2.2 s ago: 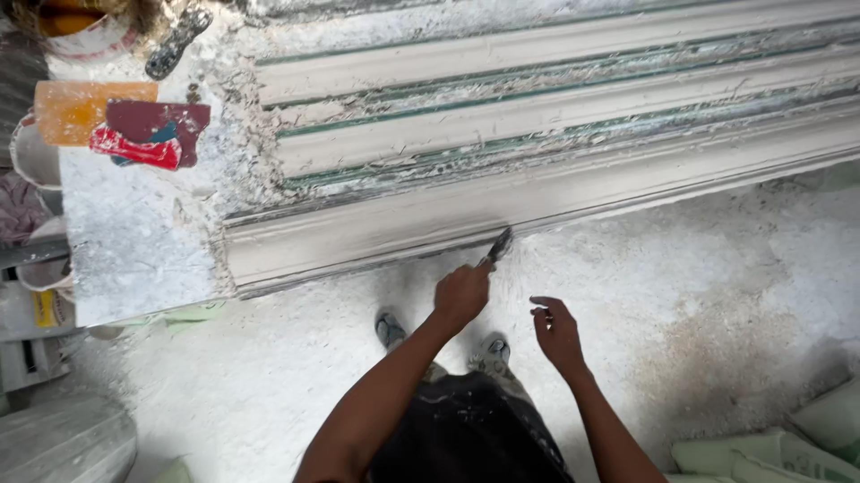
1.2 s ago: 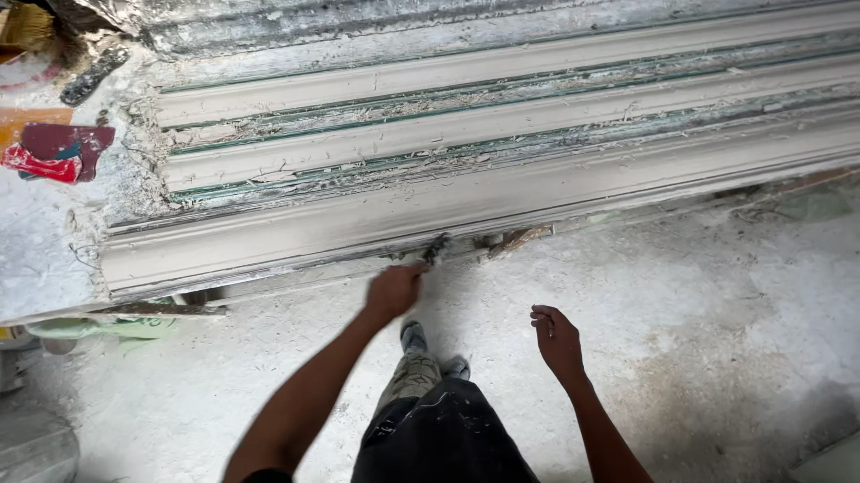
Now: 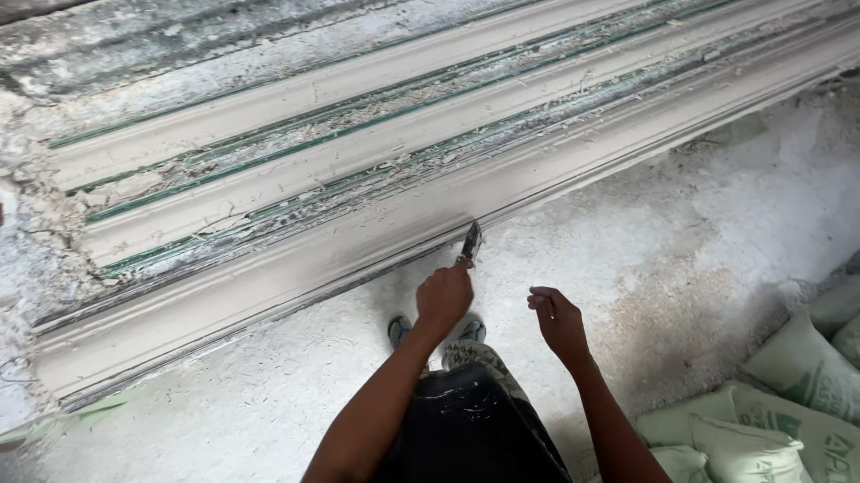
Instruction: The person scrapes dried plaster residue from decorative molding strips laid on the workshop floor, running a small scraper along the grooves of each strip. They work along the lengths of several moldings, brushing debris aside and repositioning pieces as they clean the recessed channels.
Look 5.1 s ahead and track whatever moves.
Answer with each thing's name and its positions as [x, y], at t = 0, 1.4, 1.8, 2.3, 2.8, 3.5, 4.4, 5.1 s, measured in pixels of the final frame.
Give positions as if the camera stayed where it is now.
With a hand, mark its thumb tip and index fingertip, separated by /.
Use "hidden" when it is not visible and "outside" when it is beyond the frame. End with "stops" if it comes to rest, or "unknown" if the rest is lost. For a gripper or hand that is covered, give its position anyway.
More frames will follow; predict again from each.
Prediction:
small dark scraper knife: [469, 244] [483, 229] [480, 240] [504, 231] [541, 205] [592, 188] [613, 185] [681, 149]
left hand: [457, 272]/[462, 264] [472, 259]/[475, 245] [482, 266]/[484, 257] [505, 263]/[507, 249] [538, 234]/[539, 224] [590, 214]/[589, 205] [617, 211]/[615, 202] [672, 177]/[666, 172]
right hand: [541, 299]/[537, 291] [598, 186]/[602, 152] [612, 189]/[603, 153] [628, 188]/[606, 157] [662, 156]/[652, 136] [689, 153]/[670, 137] [727, 137]/[711, 120] [760, 121]/[749, 105]

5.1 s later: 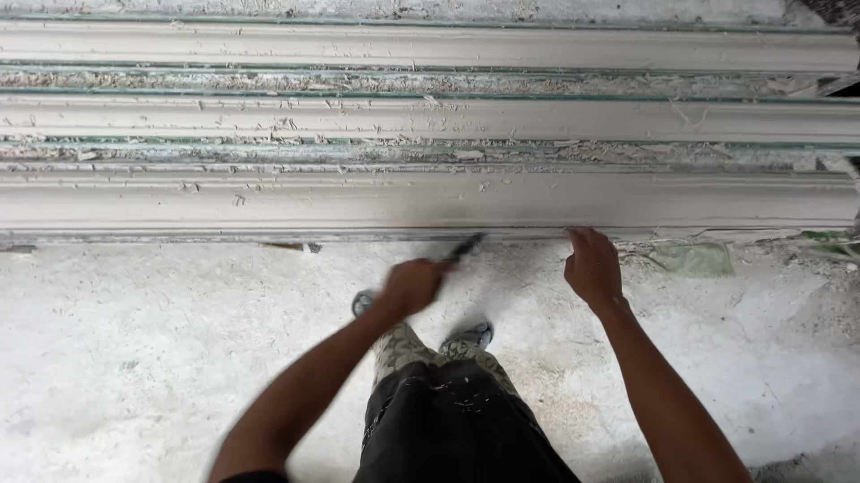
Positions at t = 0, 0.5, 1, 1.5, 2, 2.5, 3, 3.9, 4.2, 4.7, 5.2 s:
small dark scraper knife: [461, 250] [492, 248] [555, 253] [551, 250] [588, 246] [609, 259] [613, 257] [611, 244] [617, 231] [615, 232] [682, 232]
wide white plaster molding strip: [309, 201] [309, 201] [309, 201] [309, 201] [309, 201] [309, 201] [309, 201] [394, 209] [402, 208] [431, 217] [431, 217]
left hand: [428, 277]/[437, 268] [460, 277]/[466, 267] [522, 279]/[534, 273] [524, 277]/[535, 269] [563, 273]/[566, 262] [586, 283]/[590, 277] [588, 284]/[602, 266] [599, 274]/[597, 250] [595, 249]/[604, 237] [607, 240]/[602, 228] [652, 256]/[664, 232]
right hand: [577, 256]/[572, 232] [578, 255]/[565, 234] [593, 258]/[572, 235] [658, 250]/[656, 223] [700, 242]/[692, 207] [706, 245]/[692, 213] [777, 260]/[793, 252] [781, 198]/[783, 221] [787, 198]/[790, 221] [795, 228]/[772, 239] [722, 250]/[687, 248]

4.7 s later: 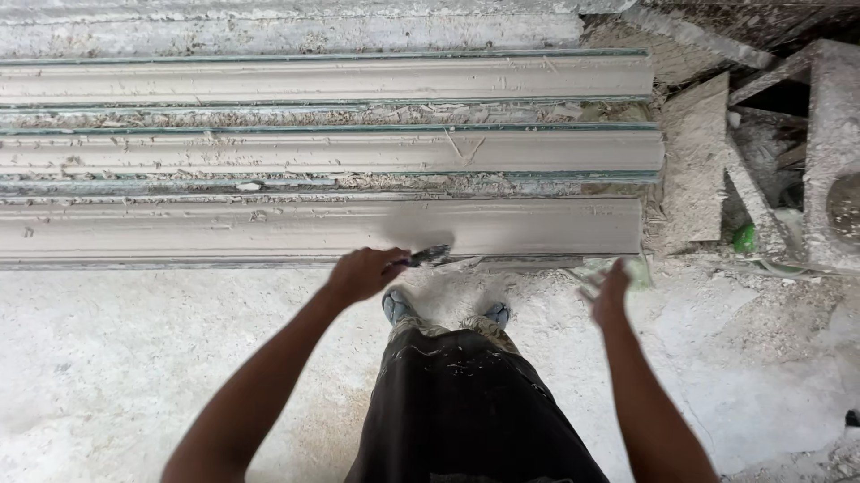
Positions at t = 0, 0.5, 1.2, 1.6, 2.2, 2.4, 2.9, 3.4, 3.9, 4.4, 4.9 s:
small dark scraper knife: [425, 256] [483, 258] [579, 278] [597, 267] [583, 273] [629, 276] [355, 292] [237, 370] [94, 376] outside outside
left hand: [411, 266]/[416, 253] [453, 282]/[465, 258] [544, 296]/[559, 279] [580, 287]/[594, 276] [583, 301]/[591, 289] [601, 303]/[613, 292] [383, 320]/[357, 305] [251, 377]/[252, 377] [85, 383]/[116, 378] outside outside
right hand: [622, 250]/[617, 259] [549, 273]/[528, 269] [590, 316]/[580, 310] [606, 306]/[596, 300] [620, 291]/[607, 283] [610, 288]/[599, 290] [507, 307]/[510, 307] [321, 318]/[341, 320] [137, 394]/[116, 360] outside outside

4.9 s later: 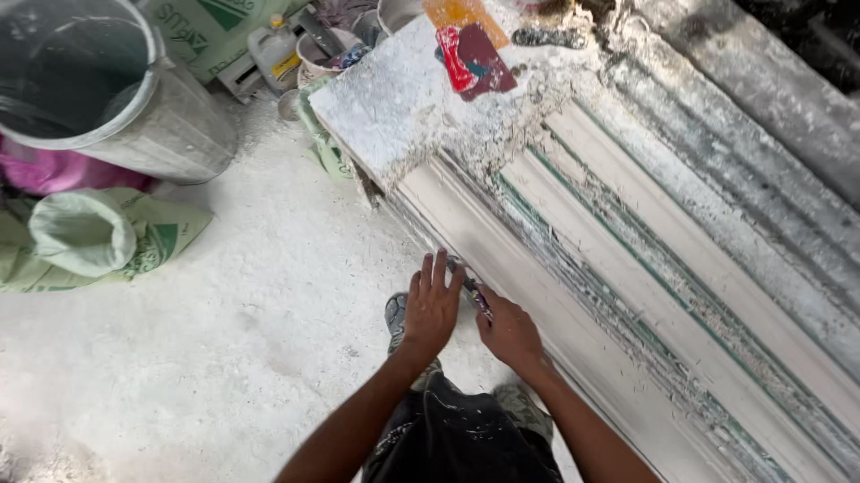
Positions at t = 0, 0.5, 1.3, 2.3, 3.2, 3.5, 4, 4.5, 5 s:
small dark scraper knife: [469, 283] [461, 279] [473, 292] [481, 279] [426, 217] [441, 228] [508, 311] [544, 347] [427, 254]
wide white plaster molding strip: [632, 402] [632, 402] [632, 402] [632, 402] [648, 422] [650, 439] outside stops
left hand: [451, 300]/[457, 268] [441, 282]/[442, 272] [452, 294]/[450, 272] [400, 282]/[398, 278] [408, 207]/[418, 206] [431, 208]/[431, 211] [481, 287]/[489, 292] [511, 319]/[522, 327] [410, 231]/[433, 240]
right hand: [481, 315]/[481, 287] [460, 292]/[461, 272] [461, 298]/[461, 275] [477, 293]/[477, 297] [542, 393]/[545, 388] [546, 383]/[546, 373] [538, 387]/[544, 384] [536, 387]/[542, 380] [544, 398]/[540, 378]

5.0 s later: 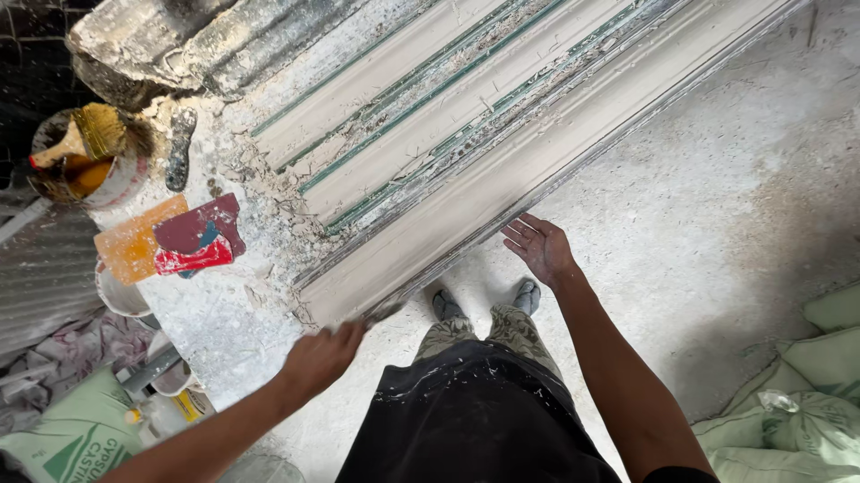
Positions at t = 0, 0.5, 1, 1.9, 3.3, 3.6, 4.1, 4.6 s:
small dark scraper knife: [382, 314] [502, 221] [633, 125] [627, 107] [640, 92] [568, 142] [644, 93] [671, 90]
left hand: [355, 331]/[368, 307] [490, 234]/[490, 230] [602, 165]/[594, 160] [610, 129]/[599, 128] [623, 113]/[618, 105] [569, 162]/[560, 146] [644, 107]/[643, 89] [651, 105]/[676, 74]
right hand: [534, 214]/[516, 210] [578, 195]/[538, 197] [629, 147]/[577, 156] [690, 95]/[647, 110] [782, 30]/[731, 50] [790, 3]/[746, 17] [796, 5]/[749, 22] [801, 15]/[762, 26]

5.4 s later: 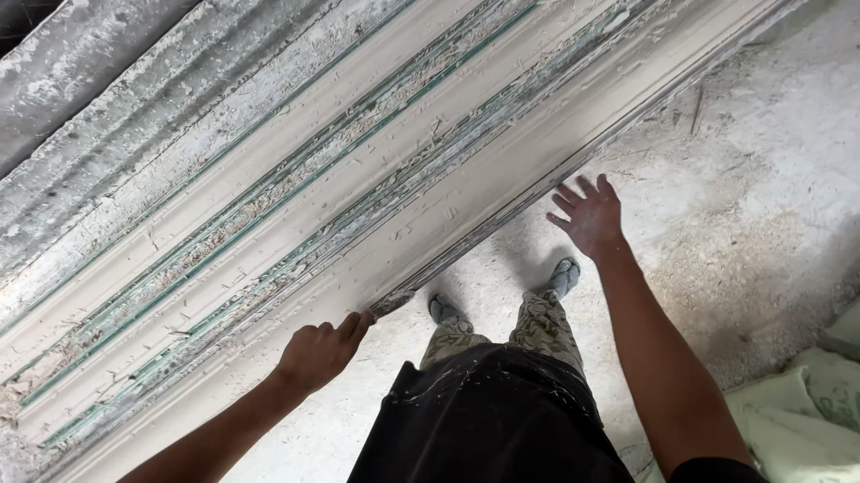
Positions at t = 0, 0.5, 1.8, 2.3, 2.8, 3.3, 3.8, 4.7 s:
small dark scraper knife: [388, 305] [540, 172] [686, 87] [663, 103] [542, 189] [584, 141] [650, 90] [645, 122]
left hand: [348, 329]/[379, 300] [520, 187]/[518, 183] [657, 111]/[652, 116] [620, 133]/[619, 129] [545, 194]/[539, 191] [570, 166]/[563, 149] [620, 127]/[630, 102] [629, 150]/[623, 138]
right hand: [602, 170]/[572, 173] [617, 134]/[593, 146] [723, 76]/[677, 85] [755, 41]/[695, 63] [718, 54]/outside [741, 37]/outside [757, 30]/outside [764, 23]/outside

